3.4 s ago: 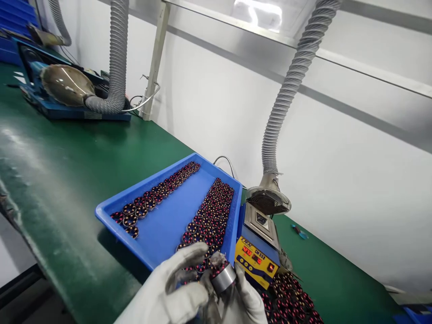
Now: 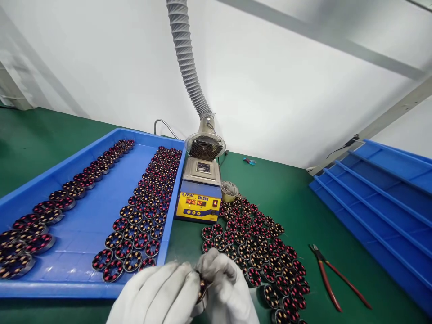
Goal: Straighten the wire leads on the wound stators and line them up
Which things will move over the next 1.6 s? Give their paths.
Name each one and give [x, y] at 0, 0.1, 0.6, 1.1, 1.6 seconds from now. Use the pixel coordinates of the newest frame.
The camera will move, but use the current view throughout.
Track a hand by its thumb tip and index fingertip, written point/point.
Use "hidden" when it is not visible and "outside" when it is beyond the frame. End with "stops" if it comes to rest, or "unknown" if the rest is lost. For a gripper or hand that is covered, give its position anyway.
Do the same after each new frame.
wound stator with metal rim: [200, 293] [194, 293] [197, 275] [189, 279] [187, 282]
left hand: [179, 298]/[191, 278] [176, 295]/[187, 274] [191, 290]/[199, 267] [171, 258]/[185, 266] [188, 264]/[192, 277]
right hand: [223, 275]/[218, 279] [243, 263]/[233, 264] [198, 279]/[189, 253] [197, 284]/[189, 254] [196, 281]/[180, 255]

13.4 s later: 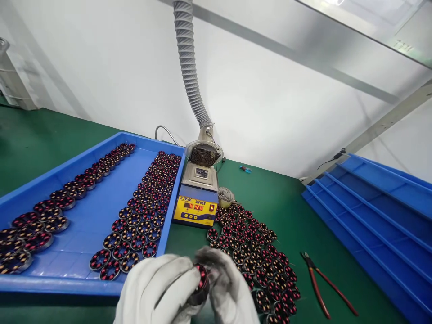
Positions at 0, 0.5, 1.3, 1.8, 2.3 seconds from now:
left hand: [185, 293]/[192, 274] [170, 253]/[181, 254] [189, 270]/[199, 274] [191, 290]/[194, 266] [177, 277]/[184, 267]
right hand: [217, 281]/[211, 255] [211, 273]/[193, 256] [199, 272]/[192, 256] [201, 262]/[187, 256] [205, 268]/[189, 261]

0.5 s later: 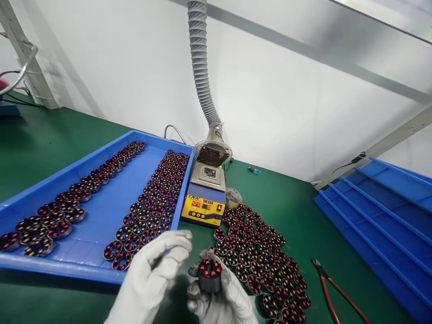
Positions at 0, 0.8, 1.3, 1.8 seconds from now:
left hand: [181, 249]/[191, 251] [198, 268]/[209, 272] [200, 287]/[204, 264] [186, 274]/[193, 264]
right hand: [221, 272]/[202, 254] [208, 270]/[201, 254] [209, 260]/[196, 253] [214, 266]/[197, 259]

